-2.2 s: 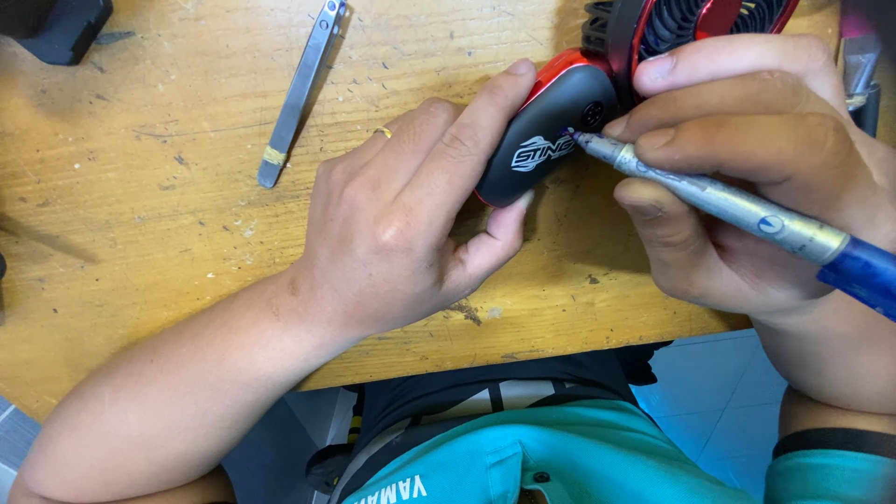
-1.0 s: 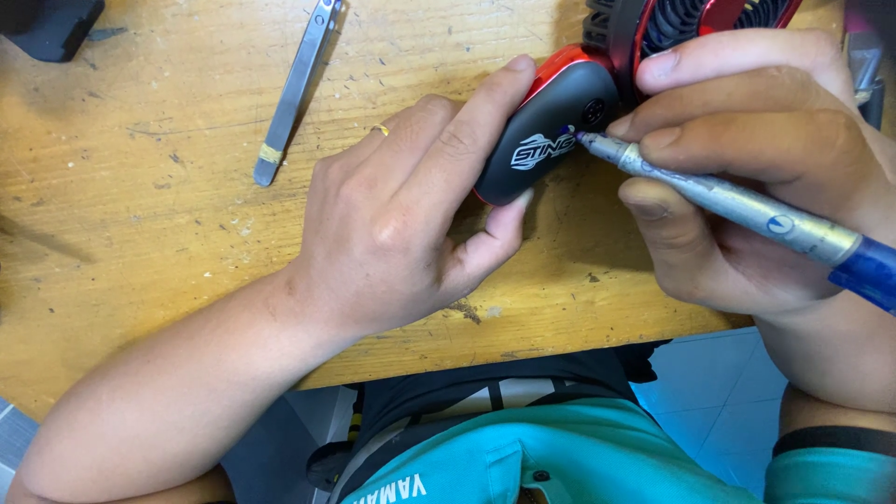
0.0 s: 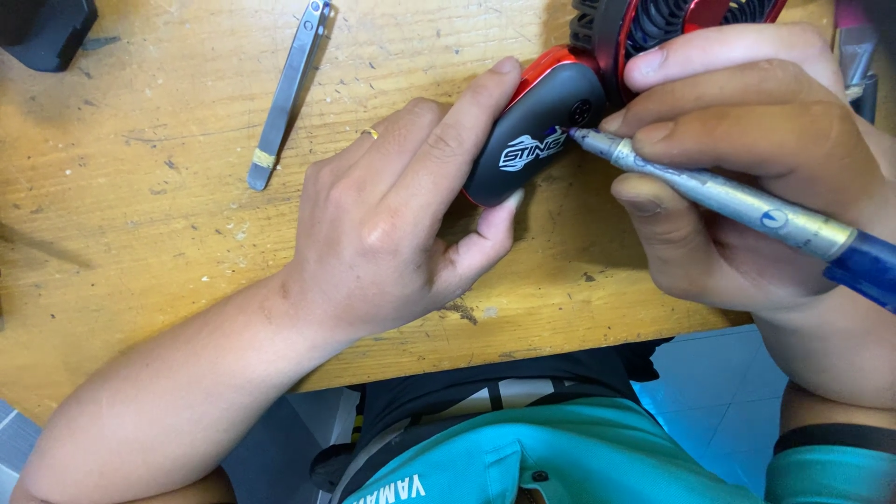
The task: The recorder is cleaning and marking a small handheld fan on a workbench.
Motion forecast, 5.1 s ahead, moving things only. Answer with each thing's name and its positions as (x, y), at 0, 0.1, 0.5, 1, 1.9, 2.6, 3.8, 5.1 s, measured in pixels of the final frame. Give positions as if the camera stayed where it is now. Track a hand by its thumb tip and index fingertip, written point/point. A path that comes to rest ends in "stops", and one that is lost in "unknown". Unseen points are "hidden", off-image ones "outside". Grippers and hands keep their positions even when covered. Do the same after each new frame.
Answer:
silver and blue marker pen: (762, 216) (758, 215) (758, 217) (760, 218) (764, 218) (749, 220) (743, 219) (755, 212)

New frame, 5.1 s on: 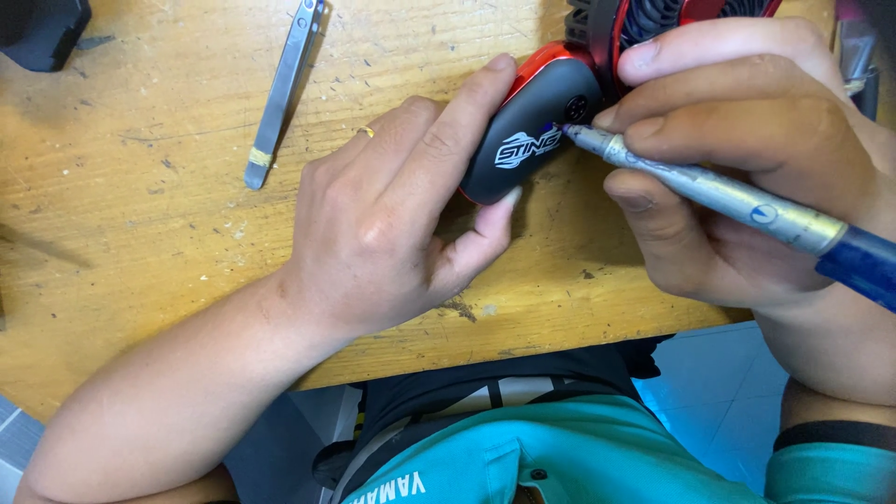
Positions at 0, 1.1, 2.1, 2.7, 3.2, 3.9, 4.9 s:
silver and blue marker pen: (756, 210) (778, 217) (782, 225) (778, 226) (774, 228) stops
right hand: (586, 171)/(651, 138) (596, 181)/(631, 149) (595, 181)/(628, 154) stops

